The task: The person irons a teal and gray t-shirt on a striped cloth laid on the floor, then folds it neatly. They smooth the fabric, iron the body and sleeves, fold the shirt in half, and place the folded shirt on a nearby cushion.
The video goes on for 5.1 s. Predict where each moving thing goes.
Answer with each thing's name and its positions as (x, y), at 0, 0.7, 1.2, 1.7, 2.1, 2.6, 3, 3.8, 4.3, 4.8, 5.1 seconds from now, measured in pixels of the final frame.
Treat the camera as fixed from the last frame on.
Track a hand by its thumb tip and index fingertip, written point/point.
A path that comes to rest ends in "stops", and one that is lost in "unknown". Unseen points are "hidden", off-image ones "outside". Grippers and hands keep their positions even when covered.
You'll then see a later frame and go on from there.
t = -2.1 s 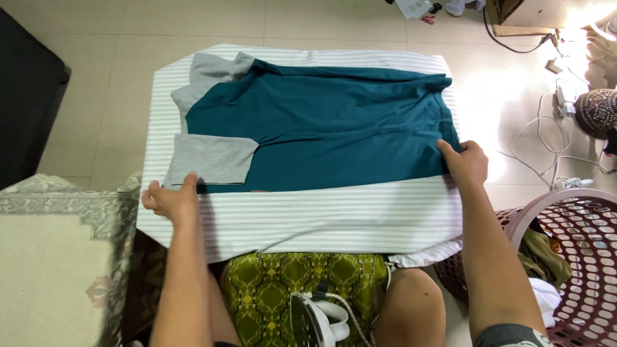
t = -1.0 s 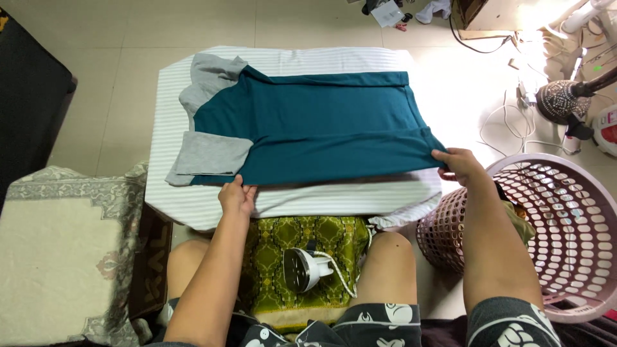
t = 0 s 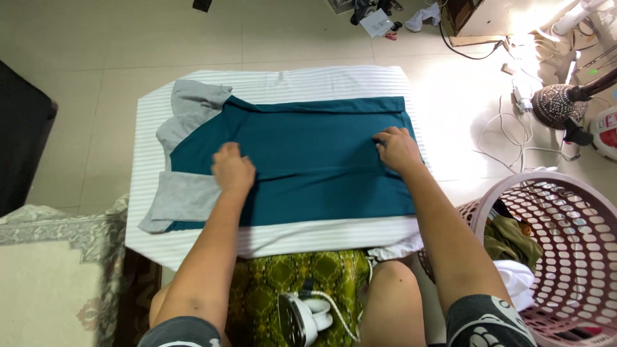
teal and gray t-shirt: (294, 162) (301, 151) (296, 147) stops
left hand: (247, 158)/(243, 143) (276, 108)/(266, 89) (276, 101)/(261, 80) (193, 106)/(176, 111) (175, 105)/(163, 111) (177, 84)/(173, 81) (197, 106)/(178, 85) (260, 175)/(242, 150) (282, 197)/(269, 167) (285, 203)/(281, 176) (274, 195)/(270, 174)
right hand: (379, 145)/(376, 138) (391, 100)/(391, 88) (355, 101)/(379, 79) (244, 150)/(255, 113) (192, 200)/(197, 158) (183, 213)/(181, 173) (181, 212)/(176, 173) (321, 181)/(342, 153) (353, 182)/(380, 157) (359, 253)/(350, 232) (339, 334)/(320, 297)

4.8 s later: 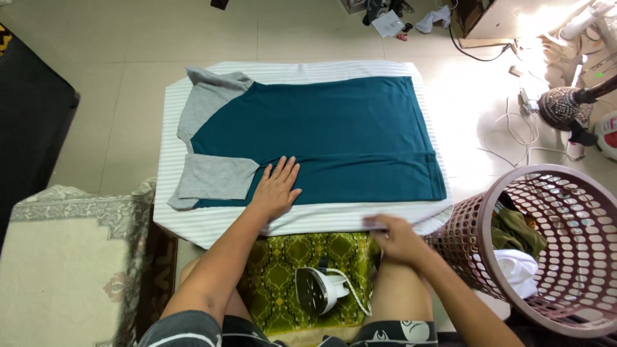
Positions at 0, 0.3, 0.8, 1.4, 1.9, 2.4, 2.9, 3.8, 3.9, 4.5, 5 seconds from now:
white clothes iron: (319, 290) (319, 290) (317, 282) (350, 138) (349, 139) (410, 106) (411, 105) (293, 145) (289, 137) (294, 114) (250, 122)
left hand: (300, 189)/(297, 163) (290, 181)/(286, 161) (299, 172)/(293, 148) (304, 147)/(294, 125) (319, 135)/(303, 111) (320, 134)/(305, 111) (320, 133)/(305, 110) (261, 143)/(243, 125) (263, 145)/(244, 127) (260, 142)/(240, 125) (232, 160)/(202, 148)
right hand: (372, 237)/(363, 217) (353, 309)/(336, 274) (323, 290)/(330, 283) (345, 126)/(354, 122) (344, 129)/(351, 107) (397, 87)/(417, 82) (401, 87)/(421, 83) (282, 141)/(289, 123) (274, 134)/(281, 117) (272, 108)/(280, 92) (225, 119)/(230, 102)

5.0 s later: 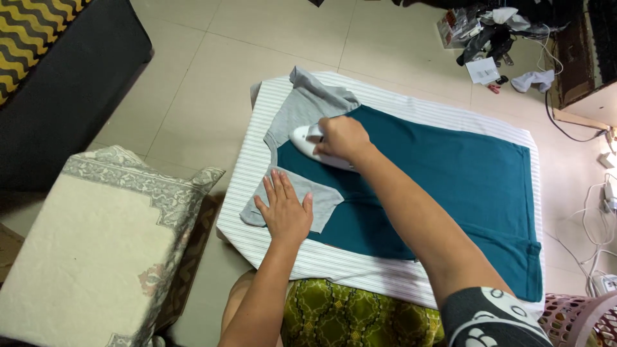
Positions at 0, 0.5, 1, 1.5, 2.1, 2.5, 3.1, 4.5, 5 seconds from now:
white clothes iron: (323, 147) (300, 140) (313, 131) (387, 147) (454, 163) (470, 193) (386, 231) (499, 266) (434, 253)
left hand: (309, 196)/(281, 174) (315, 196)/(281, 174) (297, 154)/(280, 133) (298, 160)/(287, 136) (355, 164)/(336, 136) (344, 204)/(350, 195) (342, 183)/(338, 181) (420, 264)/(421, 222) (345, 220)/(343, 201)
right hand: (315, 151)/(327, 134) (292, 144)/(303, 130) (300, 125)/(316, 120) (378, 145)/(394, 134) (445, 156)/(466, 152) (464, 194)/(488, 186) (378, 237)/(391, 225) (492, 263)/(518, 263) (427, 256)/(448, 248)

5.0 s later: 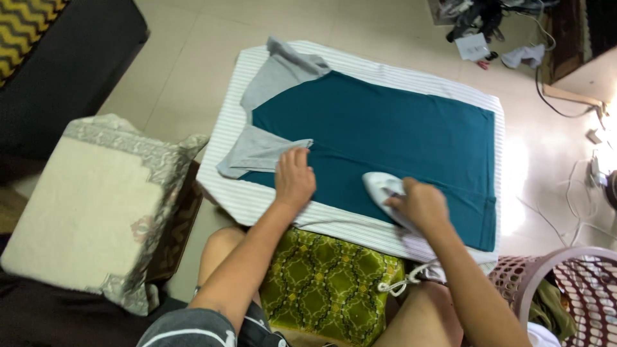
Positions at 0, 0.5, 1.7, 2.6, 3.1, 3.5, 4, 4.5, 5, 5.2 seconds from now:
white clothes iron: (392, 200) (335, 191) (348, 190) (299, 156) (272, 160) (264, 148) (358, 176) (461, 215) (428, 221) (404, 217)
left hand: (310, 169)/(306, 151) (275, 143)/(272, 142) (287, 170)/(291, 165) (241, 153)/(223, 133) (238, 143)/(229, 123) (223, 147)/(212, 126) (317, 164)/(324, 157) (335, 183)/(332, 150) (327, 185)/(319, 154) (315, 195)/(308, 163)
right hand: (386, 202)/(406, 195) (330, 198)/(345, 186) (343, 195)/(361, 187) (289, 158)/(305, 150) (263, 159)/(276, 150) (253, 143)/(267, 139) (352, 176)/(370, 171) (454, 203)/(477, 209) (428, 217)/(445, 215) (418, 230)/(421, 221)

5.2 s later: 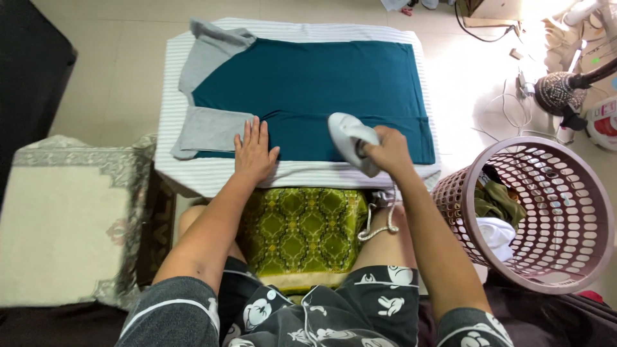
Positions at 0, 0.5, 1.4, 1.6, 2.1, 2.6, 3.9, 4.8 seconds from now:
teal and gray t-shirt: (304, 100) (304, 100) (304, 100) (304, 100) (304, 100) (317, 96) (316, 116) (315, 123)
white clothes iron: (354, 143) (298, 221) (302, 235) (307, 227) stops
left hand: (277, 149)/(263, 122) (264, 167)/(252, 142) (260, 157)/(253, 130) (260, 136)/(253, 112) (257, 79)/(255, 65) (268, 50)/(278, 30) (234, 124)/(240, 102) (294, 127)/(313, 113)
right hand: (367, 149)/(368, 142) (315, 228)/(308, 212) (339, 225)/(319, 220) (346, 189)/(333, 185) (362, 88)/(358, 86) (371, 48)/(363, 35) (427, 124)/(425, 114) (386, 119)/(411, 99)

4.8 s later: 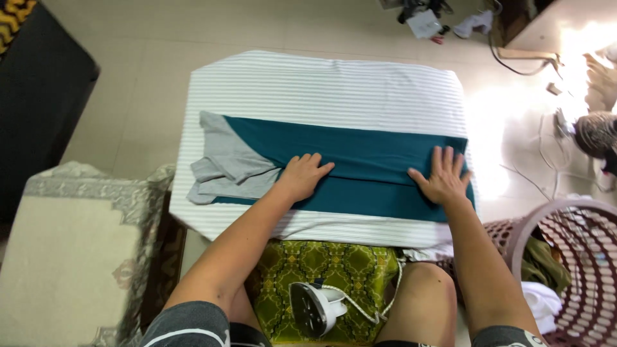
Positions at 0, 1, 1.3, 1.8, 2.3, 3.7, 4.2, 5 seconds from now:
white clothes iron: (316, 308) (316, 308) (316, 308) (316, 308) (316, 308) (324, 310) (381, 223) (371, 157)
left hand: (310, 177)/(331, 162) (221, 184)/(219, 167) (221, 135)/(204, 122) (216, 122)/(204, 108) (251, 142)/(251, 126) (317, 180)/(328, 173) (339, 185)/(358, 171) (343, 163)/(333, 135)
right hand: (411, 169)/(441, 146) (246, 181)/(231, 161) (239, 189)/(231, 181) (242, 194)/(238, 186) (299, 165)/(322, 134) (343, 317)/(339, 307) (388, 222)/(390, 211) (364, 152)/(369, 124)

